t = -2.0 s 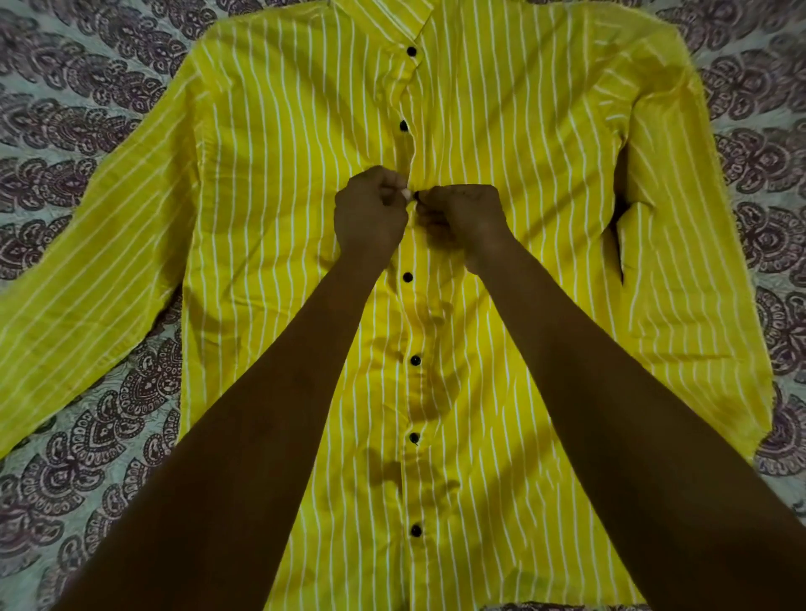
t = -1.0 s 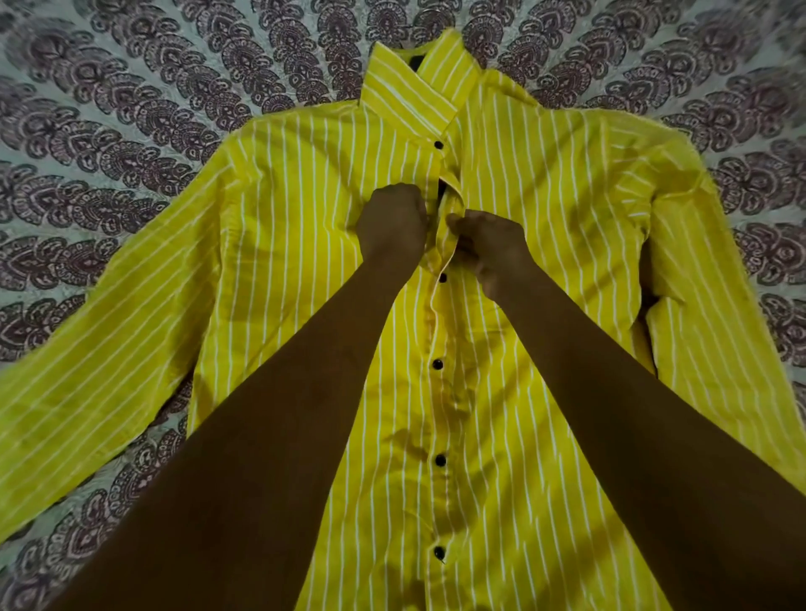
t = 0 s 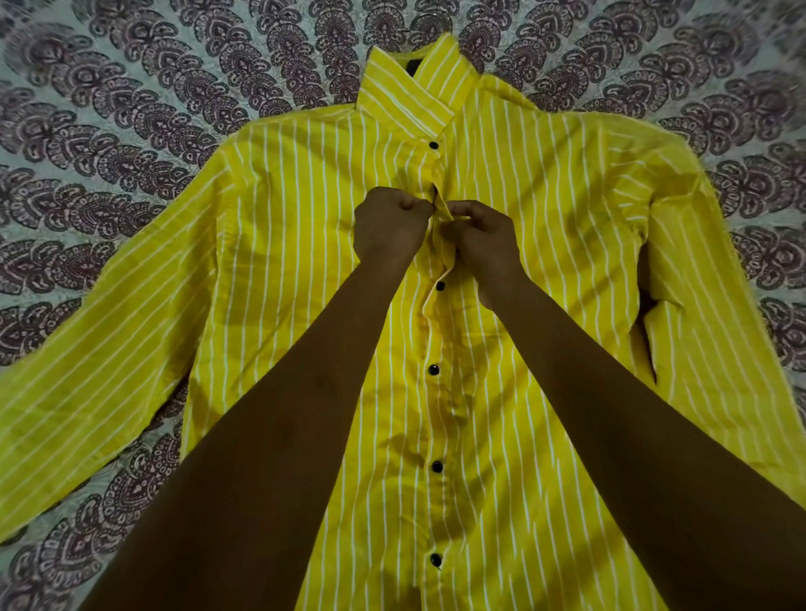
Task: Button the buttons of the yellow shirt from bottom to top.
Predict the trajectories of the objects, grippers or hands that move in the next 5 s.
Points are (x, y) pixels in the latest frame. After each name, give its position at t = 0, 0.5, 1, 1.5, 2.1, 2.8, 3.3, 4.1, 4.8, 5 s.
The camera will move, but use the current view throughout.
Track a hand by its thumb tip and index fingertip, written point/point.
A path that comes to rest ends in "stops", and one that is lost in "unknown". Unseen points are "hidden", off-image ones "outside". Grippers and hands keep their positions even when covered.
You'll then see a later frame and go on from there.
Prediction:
left hand: (426, 199)/(428, 210) (430, 200)/(431, 213) (426, 198)/(434, 207) (434, 207)/(432, 211) (428, 208)/(428, 209) (423, 191)/(412, 187) (427, 163)/(427, 155) (421, 164)/(405, 159) (388, 136)/(384, 136) (404, 127)/(394, 123)
right hand: (447, 232)/(435, 212) (454, 213)/(439, 208) (438, 215)/(436, 210) (441, 219)/(438, 207) (443, 220)/(438, 209) (464, 193)/(456, 191) (424, 179)/(443, 165) (419, 189)/(439, 167) (408, 142)/(425, 142) (442, 147)/(447, 144)

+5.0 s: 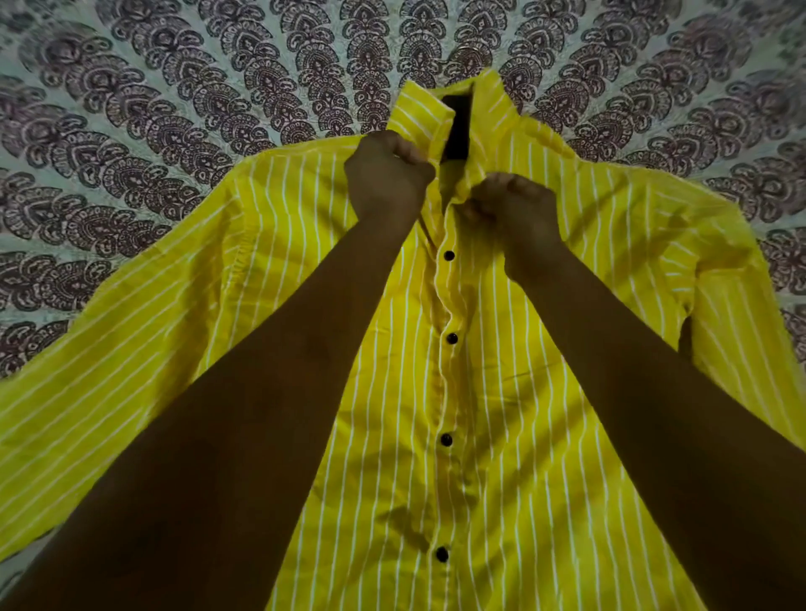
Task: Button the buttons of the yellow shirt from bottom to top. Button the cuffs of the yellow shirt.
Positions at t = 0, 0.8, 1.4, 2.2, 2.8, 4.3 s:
yellow striped shirt: (446, 435) (446, 436) (445, 435) (444, 436) (444, 436) (521, 582)
left hand: (434, 169)/(425, 166) (447, 198)/(452, 196) (463, 203)/(451, 203) (448, 204)/(452, 204) (438, 192)/(445, 194) outside
right hand: (473, 193)/(479, 193) (475, 204)/(462, 206) (459, 217)/(468, 208) (462, 206)/(461, 210) (458, 191)/(458, 202) outside

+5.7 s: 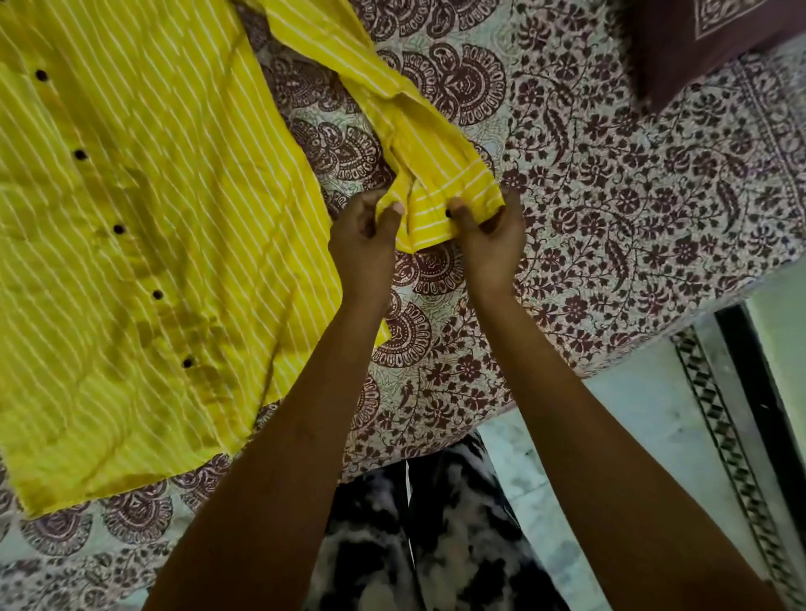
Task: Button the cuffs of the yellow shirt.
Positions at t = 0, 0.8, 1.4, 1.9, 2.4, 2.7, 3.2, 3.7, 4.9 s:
left hand: (399, 207)/(394, 197) (420, 216)/(424, 198) (414, 205)/(437, 198) (429, 223)/(426, 218) (421, 217)/(424, 212) (416, 218)/(420, 218) (433, 226)/(428, 208) (417, 218)/(424, 220) (428, 240)/(433, 241)
right hand: (454, 205)/(473, 198) (431, 224)/(433, 230) (447, 215)/(455, 233) (435, 213)/(464, 240) (439, 222)/(457, 199) (437, 225)/(436, 219) (437, 223)/(433, 217) (439, 225)/(445, 219) (452, 246)/(445, 228)

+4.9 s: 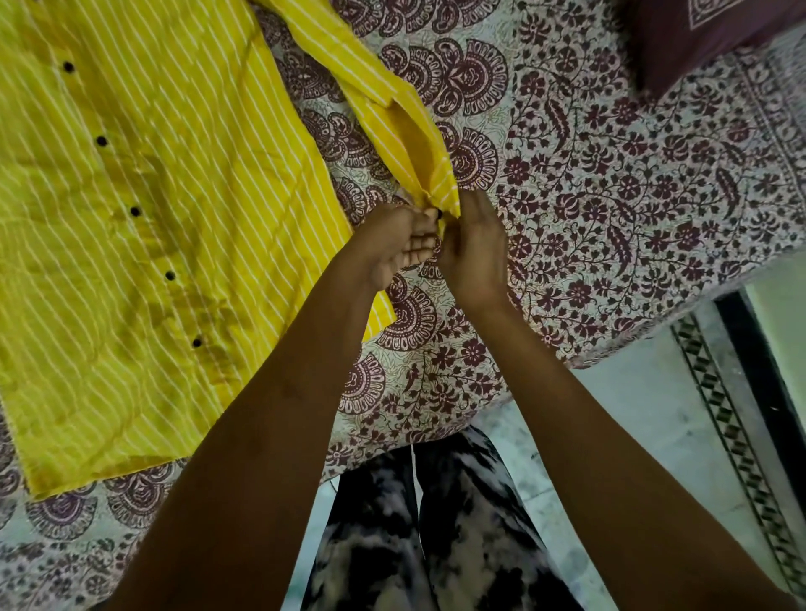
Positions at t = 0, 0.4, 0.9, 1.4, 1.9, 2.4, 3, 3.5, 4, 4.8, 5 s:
yellow striped shirt: (128, 149) (123, 148) (124, 175) (124, 175) (124, 175) (124, 175) (92, 178) (133, 162) (138, 155) (94, 169) (82, 173)
left hand: (433, 220)/(438, 219) (415, 239)/(428, 240) (353, 309)/(345, 285) outside outside outside outside outside outside outside outside
right hand: (457, 225)/(449, 208) (468, 241)/(467, 218) (476, 309)/(472, 263) (27, 442)/(48, 356) outside outside outside outside outside outside outside

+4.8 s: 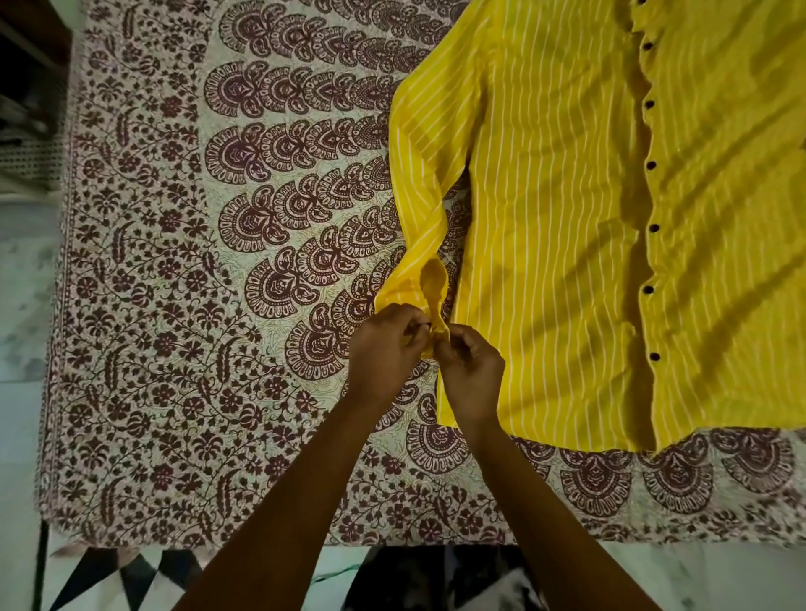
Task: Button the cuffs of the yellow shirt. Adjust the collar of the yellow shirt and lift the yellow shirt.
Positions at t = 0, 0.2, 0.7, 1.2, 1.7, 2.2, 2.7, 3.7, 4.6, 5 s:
yellow striped shirt: (642, 184) (641, 183) (641, 184) (641, 187) (640, 186) (639, 187) (635, 189) (621, 187) stops
left hand: (426, 325)/(425, 322) (423, 323)/(419, 323) (425, 321)/(426, 321) (421, 317)/(426, 313) (419, 308)/(422, 307) (412, 309)/(409, 303) (404, 316)/(404, 295) (394, 359)/(369, 306) outside outside
right hand: (437, 331)/(432, 325) (435, 333)/(430, 328) (452, 323)/(435, 322) (422, 323)/(420, 322) (425, 309)/(420, 308) (419, 310)/(420, 308) (420, 324)/(414, 326) (448, 353)/(448, 342) outside outside

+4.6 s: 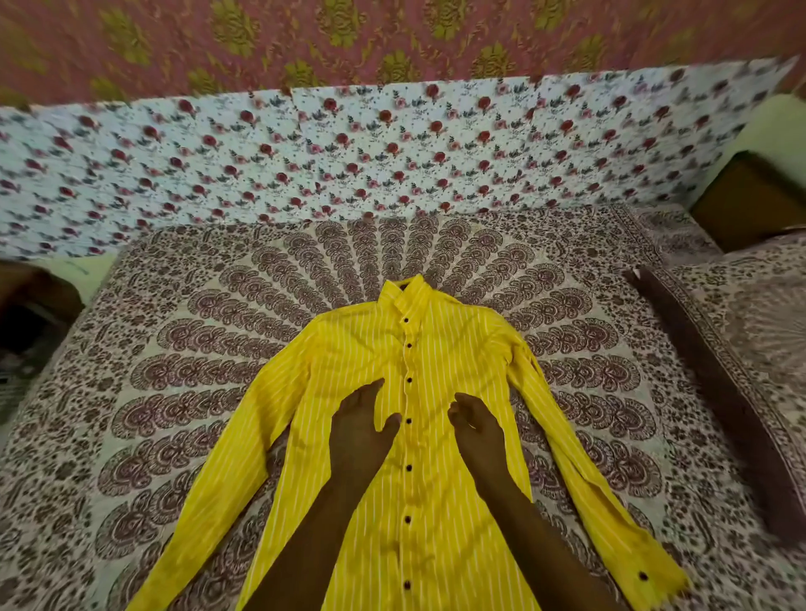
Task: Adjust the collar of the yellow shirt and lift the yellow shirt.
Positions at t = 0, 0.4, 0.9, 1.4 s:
yellow striped shirt: (408, 435) (408, 435) (408, 435) (411, 415)
left hand: (401, 413)/(380, 381) (401, 352)/(388, 335) (393, 310)/(385, 298) (401, 296)/(396, 300)
right hand: (451, 409)/(451, 396) (446, 360)/(446, 353) (420, 309)/(424, 300) (416, 282)/(430, 289)

